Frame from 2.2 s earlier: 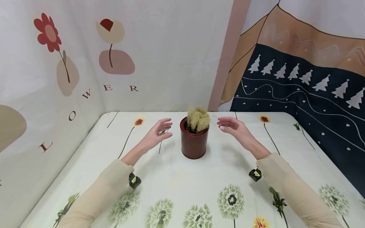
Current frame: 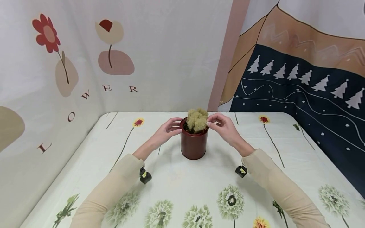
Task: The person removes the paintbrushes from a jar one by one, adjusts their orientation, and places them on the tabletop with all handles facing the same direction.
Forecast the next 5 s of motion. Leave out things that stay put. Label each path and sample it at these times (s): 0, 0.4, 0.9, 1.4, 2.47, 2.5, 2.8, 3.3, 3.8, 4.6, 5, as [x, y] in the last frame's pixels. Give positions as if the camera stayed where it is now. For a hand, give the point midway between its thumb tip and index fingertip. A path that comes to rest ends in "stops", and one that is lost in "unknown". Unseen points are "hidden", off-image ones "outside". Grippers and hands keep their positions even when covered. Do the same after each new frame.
medium orange-handled paintbrush: [201, 125] [202, 124] [204, 123] [210, 116] [236, 111] [236, 112] [234, 126] [228, 142] [225, 145] [222, 149] [221, 149]
right hand: [203, 122] [204, 119] [208, 113] [219, 100] [248, 91] [248, 92] [239, 103] [228, 119] [224, 123] [220, 128] [218, 129]

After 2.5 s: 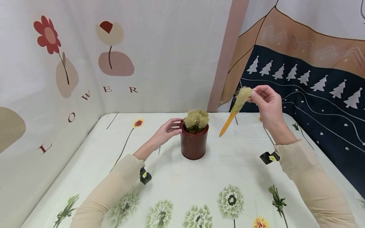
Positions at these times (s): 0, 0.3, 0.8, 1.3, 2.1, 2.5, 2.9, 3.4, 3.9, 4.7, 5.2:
medium orange-handled paintbrush: [234, 111] [232, 125] [227, 142] [224, 145] [222, 149] stops
right hand: [246, 92] [238, 103] [228, 119] [223, 123] [220, 128] [218, 129] [217, 132] [218, 131] [217, 123] [209, 123] [204, 119]

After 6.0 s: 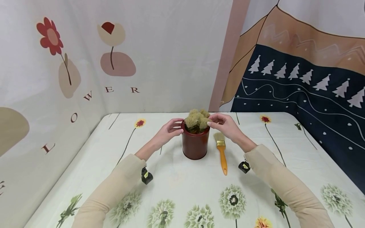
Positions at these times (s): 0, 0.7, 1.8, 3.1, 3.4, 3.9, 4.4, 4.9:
narrow orange-handled paintbrush: hidden [203, 124] [209, 119] [235, 110] [238, 119] [240, 136] [237, 144] [236, 147]
right hand: [203, 122] [203, 120] [214, 108] [250, 97] [248, 102] [237, 115] [231, 123] [230, 129]

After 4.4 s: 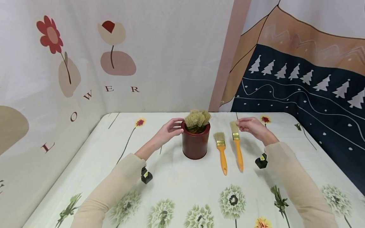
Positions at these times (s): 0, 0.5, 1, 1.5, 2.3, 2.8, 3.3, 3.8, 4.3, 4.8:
right hand: [232, 123] [230, 129] [228, 132] [229, 132] [229, 131] [228, 127] [220, 128] [212, 125] [206, 116] [203, 115]

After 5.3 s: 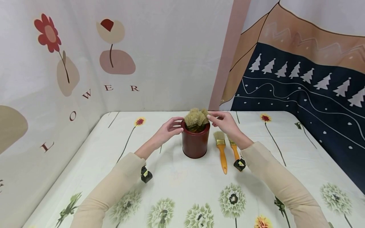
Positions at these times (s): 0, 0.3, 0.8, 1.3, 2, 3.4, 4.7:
wide orange-handled paintbrush: hidden [205, 116] [206, 116] [209, 114] [220, 106] [242, 115] [250, 144]
right hand: [203, 115] [203, 115] [206, 111] [212, 104] [229, 91] [249, 97] [244, 125]

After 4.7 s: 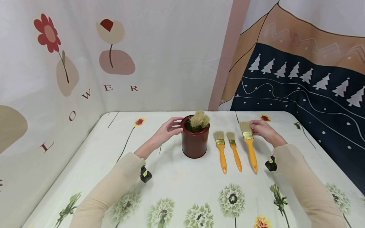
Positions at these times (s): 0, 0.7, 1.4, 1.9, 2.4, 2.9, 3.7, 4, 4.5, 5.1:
right hand: [244, 125] [242, 127] [241, 130] [242, 130] [238, 125] [225, 126] [211, 121] [205, 119] [201, 118] [201, 120]

